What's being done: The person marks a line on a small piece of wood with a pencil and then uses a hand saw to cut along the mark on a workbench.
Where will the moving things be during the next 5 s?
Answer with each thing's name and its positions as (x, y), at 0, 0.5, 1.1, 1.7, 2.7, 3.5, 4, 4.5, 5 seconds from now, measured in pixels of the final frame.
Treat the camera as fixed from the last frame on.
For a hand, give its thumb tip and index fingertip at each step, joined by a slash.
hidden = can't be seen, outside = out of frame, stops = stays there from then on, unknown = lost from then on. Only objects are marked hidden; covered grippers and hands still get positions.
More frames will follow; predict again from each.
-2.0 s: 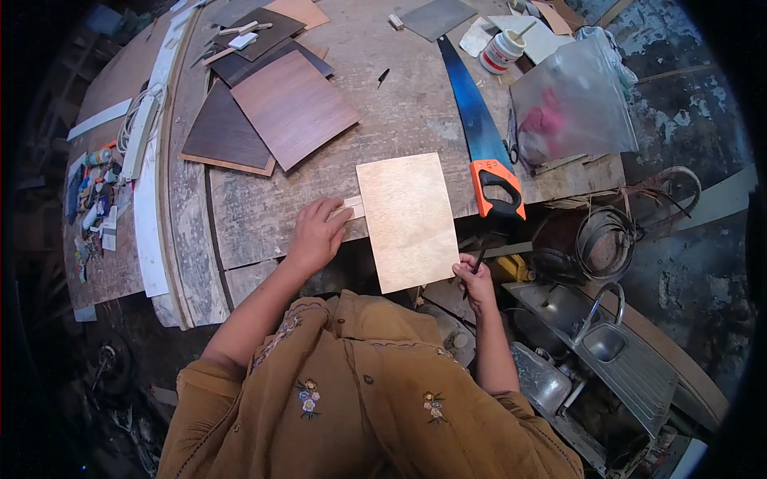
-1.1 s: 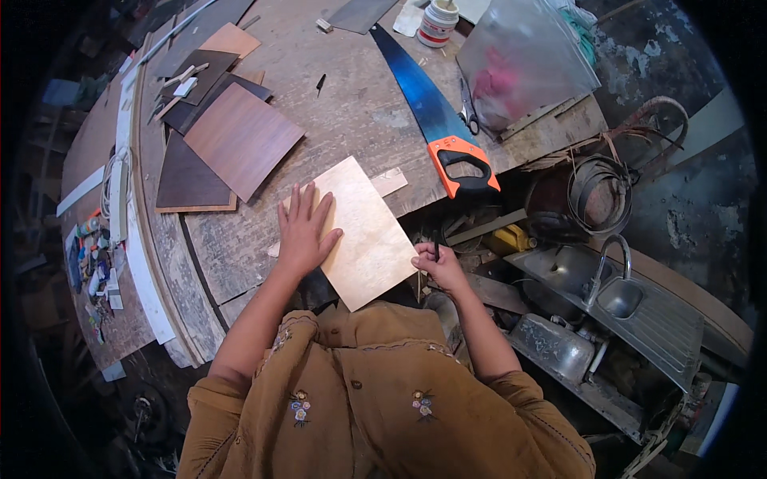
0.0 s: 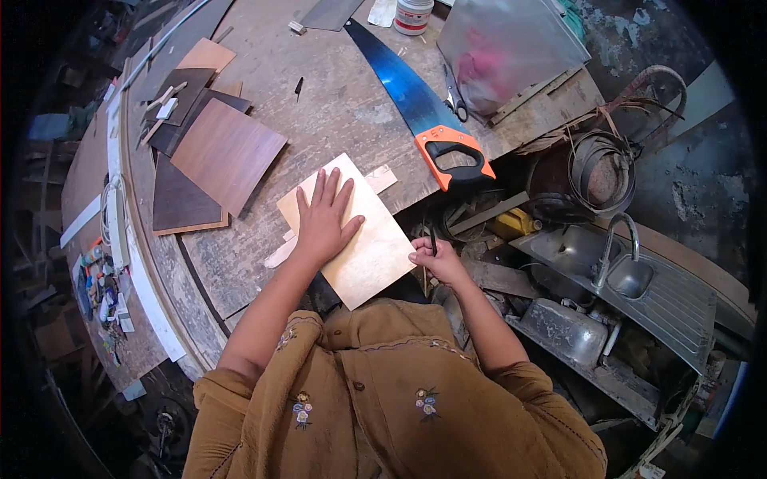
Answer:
pale rectangular plywood board: (348, 231) (348, 230) (347, 230) (346, 229) (287, 82) stops
black pencil: (433, 243) (417, 181) (390, 183) (416, 213) (366, 91) (368, 216) (365, 222) (234, 108) (234, 108)
right hand: (410, 257)/(411, 250) (404, 169)/(401, 186) (380, 175)/(381, 177) (419, 202)/(426, 207) (366, 105)/(366, 101) (373, 224)/(370, 214) (372, 235)/(371, 222) (285, 74)/(283, 53) (458, 190)/(451, 169)

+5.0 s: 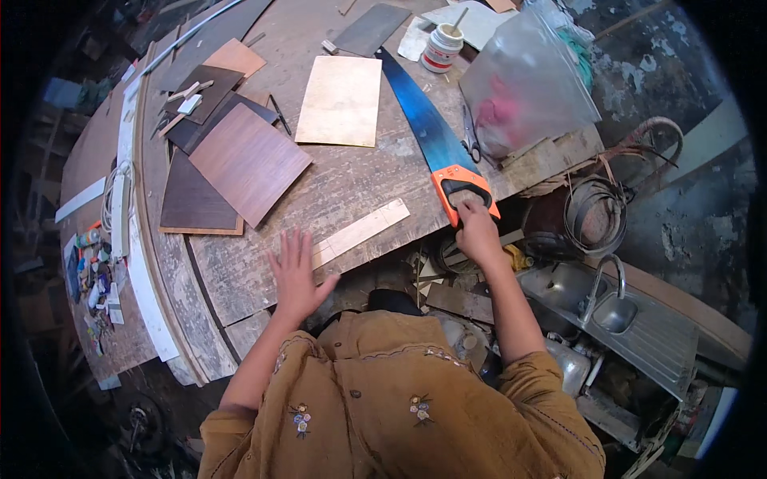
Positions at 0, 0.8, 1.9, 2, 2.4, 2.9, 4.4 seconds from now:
hand saw with orange handle: (439, 143) (451, 173) (435, 212) (436, 217) (439, 264) (435, 276) (434, 267)
left hand: (332, 275)/(310, 235) (355, 269)/(355, 225) (347, 250)/(354, 223) (350, 252)/(358, 222) (362, 246)/(376, 216) (366, 245)/(380, 217) (362, 235)/(375, 202)
right hand: (466, 226)/(461, 206) (471, 243)/(474, 239) (468, 290)/(473, 286) (462, 300)/(467, 299) (449, 337)/(452, 339) (448, 349)/(449, 349) (451, 338)/(456, 343)

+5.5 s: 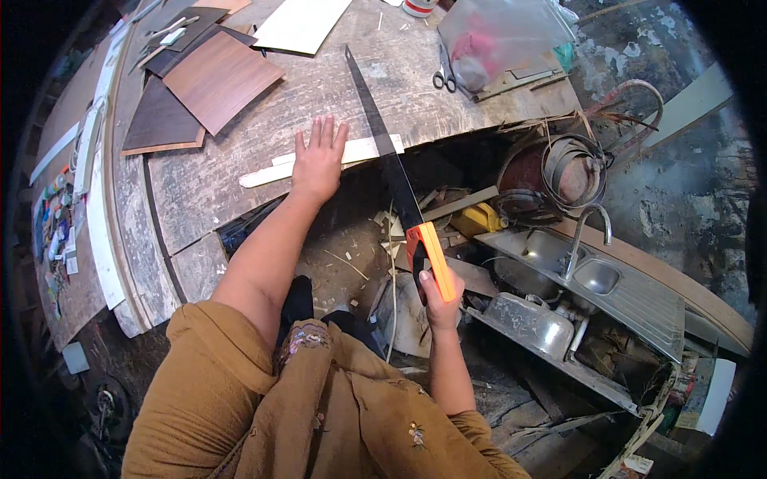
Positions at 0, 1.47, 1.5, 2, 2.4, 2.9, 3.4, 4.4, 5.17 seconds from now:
hand saw with orange handle: (403, 192) (405, 194) (403, 193) (399, 187) (393, 174) (399, 169) (390, 159) (391, 158) (400, 185)
right hand: (422, 274)/(428, 280) (421, 281)/(425, 288) (422, 276)/(426, 284) (415, 271)/(421, 278) (410, 256)/(418, 266) (415, 249)/(423, 259) (406, 243)/(413, 250) (406, 241)/(413, 250) (415, 269)/(423, 273)

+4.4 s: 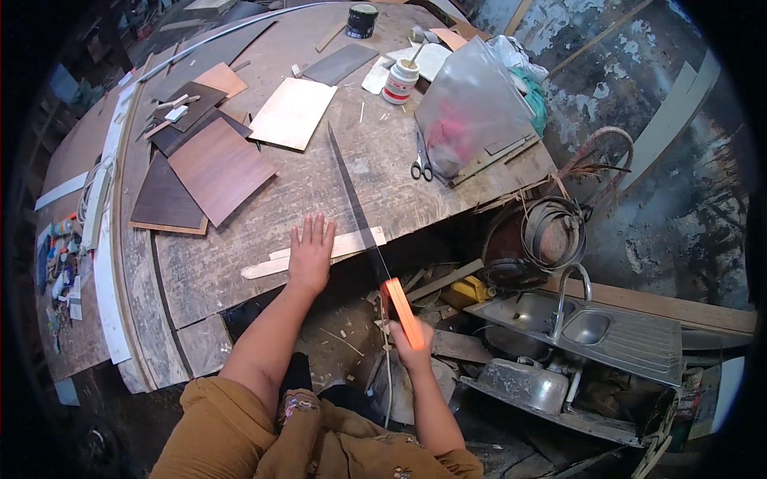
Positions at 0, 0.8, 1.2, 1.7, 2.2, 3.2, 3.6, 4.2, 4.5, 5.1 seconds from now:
hand saw with orange handle: (375, 251) (384, 275) (381, 285) (384, 291) (387, 289) (384, 291) (376, 284) (378, 279) (378, 278) (372, 271)
right hand: (392, 326)/(399, 333) (401, 350)/(408, 353) (397, 364)/(401, 362) (400, 371)/(407, 375) (399, 366)/(400, 373) (401, 369)/(406, 375) (386, 364)/(391, 370) (386, 358)/(392, 361) (391, 358)/(397, 361) (382, 348)/(389, 355)

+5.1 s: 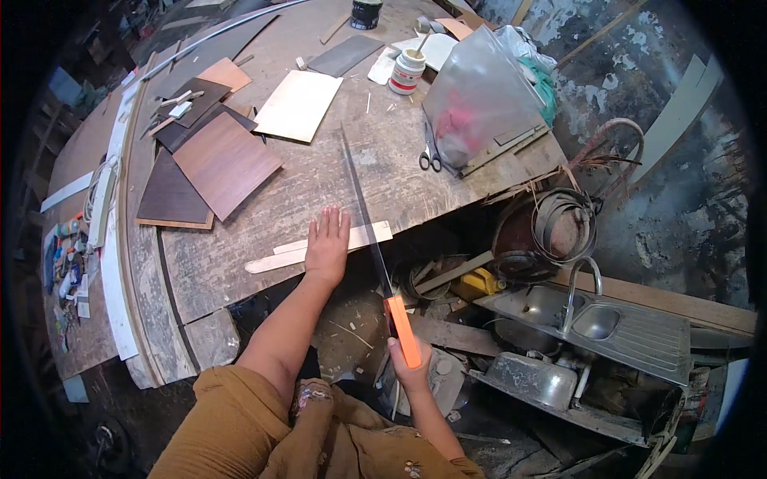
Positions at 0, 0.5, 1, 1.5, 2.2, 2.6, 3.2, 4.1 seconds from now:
hand saw with orange handle: (380, 263) (383, 256) (379, 247) (383, 248) (384, 279) (377, 256) (383, 280) (373, 251)
right hand: (390, 341)/(397, 349) (392, 333)/(399, 343) (388, 323)/(395, 332) (394, 324)/(399, 333) (394, 360)/(400, 362) (384, 327)/(389, 329) (389, 357)/(393, 358) (377, 324)/(382, 327)

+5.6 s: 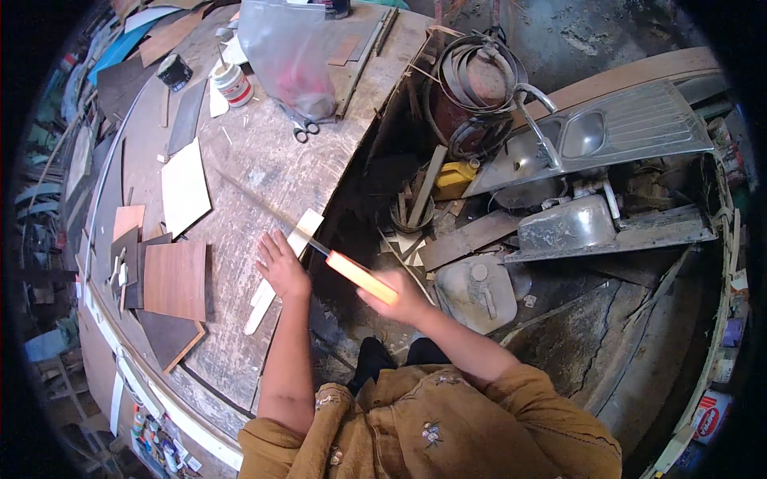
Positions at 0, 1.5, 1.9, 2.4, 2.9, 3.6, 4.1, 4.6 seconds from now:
hand saw with orange handle: (309, 239) (321, 245) (309, 235) (317, 241) (329, 245) (327, 236) (329, 235) (321, 231)
right hand: (361, 294)/(372, 293) (381, 301)/(386, 297) (362, 287)/(372, 285) (374, 300)/(380, 295) (386, 300)/(392, 296) (377, 291)/(389, 293) (386, 288)/(402, 291) (377, 279)/(393, 282)

